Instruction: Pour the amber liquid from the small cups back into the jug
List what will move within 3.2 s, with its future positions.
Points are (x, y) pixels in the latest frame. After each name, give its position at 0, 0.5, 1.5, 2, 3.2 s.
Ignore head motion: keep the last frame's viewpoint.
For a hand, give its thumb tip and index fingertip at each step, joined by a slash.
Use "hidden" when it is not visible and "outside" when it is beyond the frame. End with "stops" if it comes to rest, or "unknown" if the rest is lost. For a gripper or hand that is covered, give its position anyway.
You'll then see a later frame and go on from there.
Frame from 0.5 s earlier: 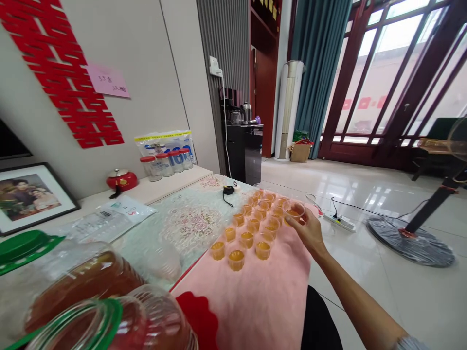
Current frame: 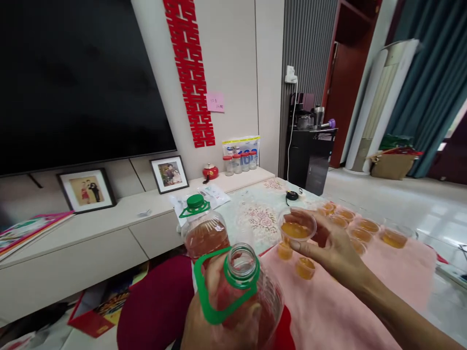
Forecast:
small clear plastic cup: (296, 227) (272, 220) (262, 224) (262, 225) (254, 236)
right hand: (291, 238)/(293, 212) (264, 237)/(256, 204) (271, 232)/(240, 212) (265, 233)/(237, 214) (250, 235)/(227, 224)

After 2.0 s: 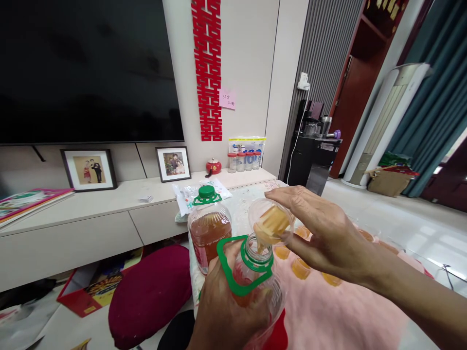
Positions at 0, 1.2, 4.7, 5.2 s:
small clear plastic cup: (271, 222) (264, 231) (235, 233) (235, 233)
small clear plastic cup: (389, 248) hidden (393, 247) (406, 249)
right hand: (285, 226)/(266, 204) (277, 224)/(255, 212) (391, 242)/(402, 240) (397, 241)/(403, 239)

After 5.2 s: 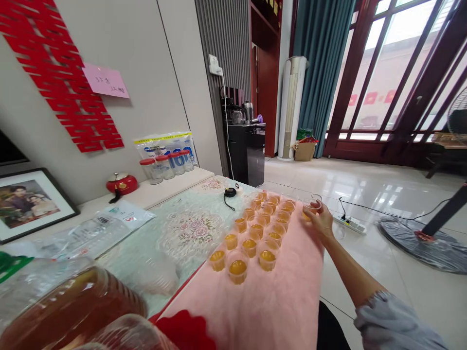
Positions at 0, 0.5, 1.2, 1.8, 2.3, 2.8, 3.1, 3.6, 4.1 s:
small clear plastic cup: (312, 209) (256, 236) (102, 297) (58, 323) outside outside outside hidden hidden
right hand: (308, 203)/(311, 199) (245, 257)/(250, 217) (97, 335)/(5, 284) (74, 334)/outside unknown

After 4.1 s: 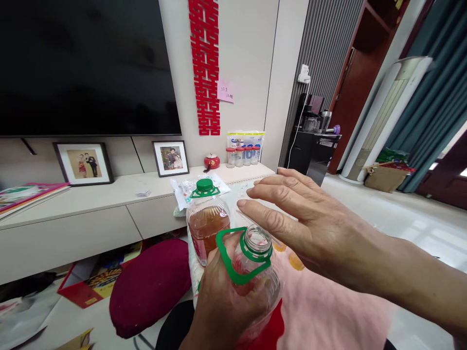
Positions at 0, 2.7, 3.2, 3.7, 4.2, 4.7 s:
small clear plastic cup: (263, 224) (247, 226) (247, 226) hidden hidden hidden
small clear plastic cup: (327, 267) (327, 267) (331, 259) (333, 251) (283, 211) (271, 213)
right hand: (275, 219)/(241, 213) (338, 264)/(349, 255) (329, 261)/(335, 259) (327, 254)/(328, 237) (286, 222)/(282, 193) (284, 221)/(270, 197)

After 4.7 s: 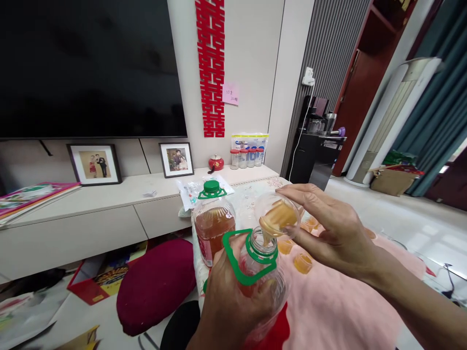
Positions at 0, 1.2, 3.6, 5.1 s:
small clear plastic cup: (277, 215) (272, 222) hidden (253, 224)
right hand: (291, 223)/(278, 199) (295, 214)/(269, 203) (243, 231)/(252, 202) (345, 248)/(351, 247)

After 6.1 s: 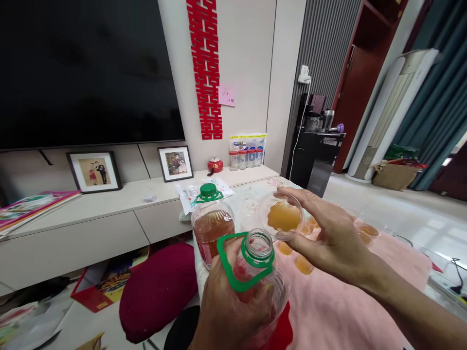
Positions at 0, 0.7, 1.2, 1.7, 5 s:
small clear plastic cup: (282, 215) (269, 217) (267, 221) (262, 226) (251, 227)
right hand: (285, 226)/(276, 194) (288, 221)/(267, 197) (283, 220)/(265, 197) (279, 216)/(257, 203) (303, 279)/(304, 278)

